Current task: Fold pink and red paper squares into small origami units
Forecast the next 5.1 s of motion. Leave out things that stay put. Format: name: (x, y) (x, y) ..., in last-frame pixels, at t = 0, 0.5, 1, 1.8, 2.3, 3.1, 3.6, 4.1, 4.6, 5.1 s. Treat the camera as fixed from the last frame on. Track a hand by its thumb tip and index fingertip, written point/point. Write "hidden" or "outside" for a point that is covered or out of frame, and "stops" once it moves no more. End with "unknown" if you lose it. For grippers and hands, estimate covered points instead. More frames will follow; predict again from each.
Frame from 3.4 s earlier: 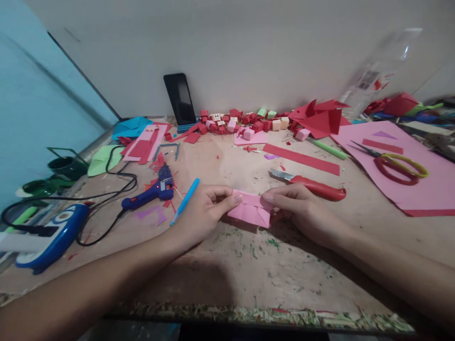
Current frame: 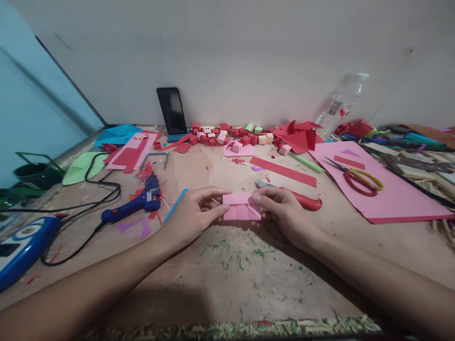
folded pink paper square: (241, 207) (239, 207) (245, 218) (247, 212) (245, 209) (242, 212) (240, 209) (241, 212) stops
left hand: (232, 209)/(234, 200) (227, 196)/(226, 212) (230, 202)/(235, 212) (241, 225)/(244, 223) (237, 211)/(235, 214) (238, 212)/(235, 212) (236, 210)/(233, 211) (236, 213)/(235, 216) (237, 214)/(237, 225) (237, 214)/(235, 228)
right hand: (248, 197)/(252, 207) (239, 214)/(239, 212) (240, 213)/(242, 219) (244, 206)/(239, 207) (242, 207)/(243, 224) (238, 213)/(232, 223) (234, 220)/(237, 224) (236, 215)/(237, 224) (235, 219)/(238, 228) (237, 218)/(241, 232)

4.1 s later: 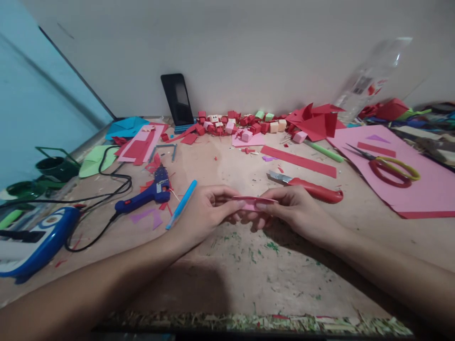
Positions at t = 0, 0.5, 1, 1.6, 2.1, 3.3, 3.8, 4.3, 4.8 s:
folded pink paper square: (252, 204) (251, 205) (252, 206) (252, 205) (251, 201) (247, 188) (248, 192) (248, 195) (250, 196)
left hand: (247, 204)/(247, 207) (249, 206)/(249, 217) (249, 205)/(246, 220) (247, 204)/(242, 222) (245, 201)/(240, 223) (236, 188)/(234, 209) (236, 190)/(235, 212) (243, 196)/(240, 216) (242, 197)/(241, 216)
right hand: (248, 206)/(248, 216) (247, 211)/(249, 220) (248, 210)/(253, 224) (250, 207)/(251, 222) (248, 209)/(253, 225) (257, 200)/(264, 193) (253, 198)/(260, 201) (250, 197)/(251, 202) (248, 199)/(258, 211)

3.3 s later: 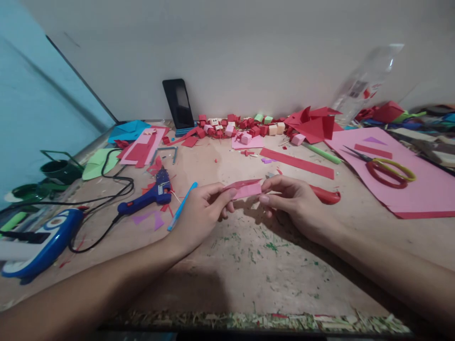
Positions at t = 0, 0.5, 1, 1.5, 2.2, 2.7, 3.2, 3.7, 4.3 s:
folded pink paper square: (246, 189) (247, 194) (248, 197) (249, 197) (250, 198) (255, 203) (252, 199) (247, 198) (253, 207)
left hand: (236, 190)/(234, 210) (236, 192)/(235, 213) (242, 197)/(239, 217) (242, 198)/(240, 217) (245, 201)/(239, 221) (248, 207)/(243, 224) (243, 202)/(237, 220) (245, 198)/(234, 219) (248, 213)/(242, 227)
right hand: (256, 201)/(263, 194) (252, 200)/(260, 202) (249, 198)/(250, 203) (247, 200)/(257, 211) (250, 200)/(257, 213) (246, 215)/(254, 222) (245, 204)/(250, 226) (248, 207)/(248, 224) (241, 217)/(247, 236)

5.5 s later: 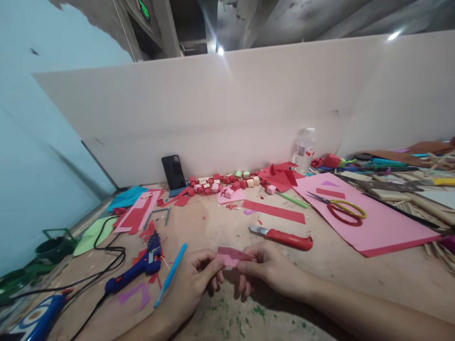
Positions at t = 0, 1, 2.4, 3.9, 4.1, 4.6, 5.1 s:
folded pink paper square: (233, 257) (235, 264) (235, 264) (234, 267) (234, 265) (232, 267) (234, 273)
left hand: (228, 257)/(223, 283) (233, 269)/(226, 253) (229, 258)/(234, 261) (226, 263)/(231, 261) (214, 250)/(229, 249) (232, 268)/(231, 263) (235, 265)/(237, 278)
right hand: (230, 266)/(234, 285) (235, 273)/(245, 290) (233, 260)/(242, 276) (242, 258)/(230, 258) (246, 258)/(230, 261) (240, 258)/(229, 261) (234, 264)/(242, 286)

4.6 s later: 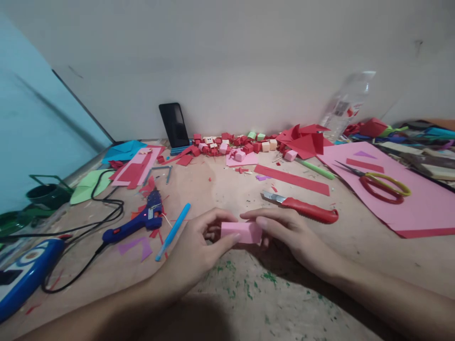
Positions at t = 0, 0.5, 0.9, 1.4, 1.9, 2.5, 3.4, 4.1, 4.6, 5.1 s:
folded pink paper square: (241, 233) (243, 239) (243, 242) (242, 247) (244, 244) (243, 244) (242, 233) (239, 229) (242, 235) (243, 233)
left hand: (241, 234)/(239, 228) (245, 231)/(245, 243) (243, 233)/(237, 254) (246, 240)/(241, 258) (245, 233)/(231, 257) (248, 241)/(249, 253) (241, 244)/(244, 221) (236, 222)/(233, 238) (234, 226)/(240, 227) (225, 225)/(239, 228)
right hand: (252, 224)/(238, 226) (244, 230)/(252, 253) (246, 235)/(251, 253) (245, 241)/(245, 255) (247, 234)/(254, 253) (244, 242)/(250, 258) (243, 251)/(233, 230) (248, 219)/(256, 238) (245, 226)/(239, 233) (250, 221)/(246, 234)

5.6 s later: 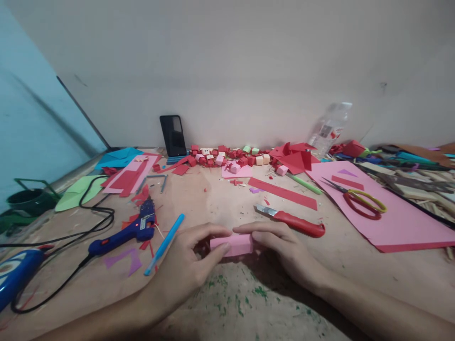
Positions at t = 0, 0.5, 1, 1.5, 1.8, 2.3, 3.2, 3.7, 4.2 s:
folded pink paper square: (232, 244) (234, 253) (232, 261) (232, 257) (237, 244) (240, 249) (242, 238) (244, 237) (240, 240)
left hand: (228, 243)/(234, 239) (236, 245)/(233, 256) (236, 251)/(233, 266) (238, 248)/(235, 261) (234, 242)/(232, 256) (240, 248)/(237, 261) (233, 243)/(237, 234) (225, 233)/(232, 254) (219, 230)/(224, 227)
right hand: (249, 237)/(232, 240) (237, 246)/(238, 264) (235, 253)/(244, 275) (235, 247)/(239, 266) (241, 237)/(244, 254) (236, 245)/(243, 263) (248, 240)/(240, 245) (245, 247)/(246, 247) (243, 245)/(251, 258)

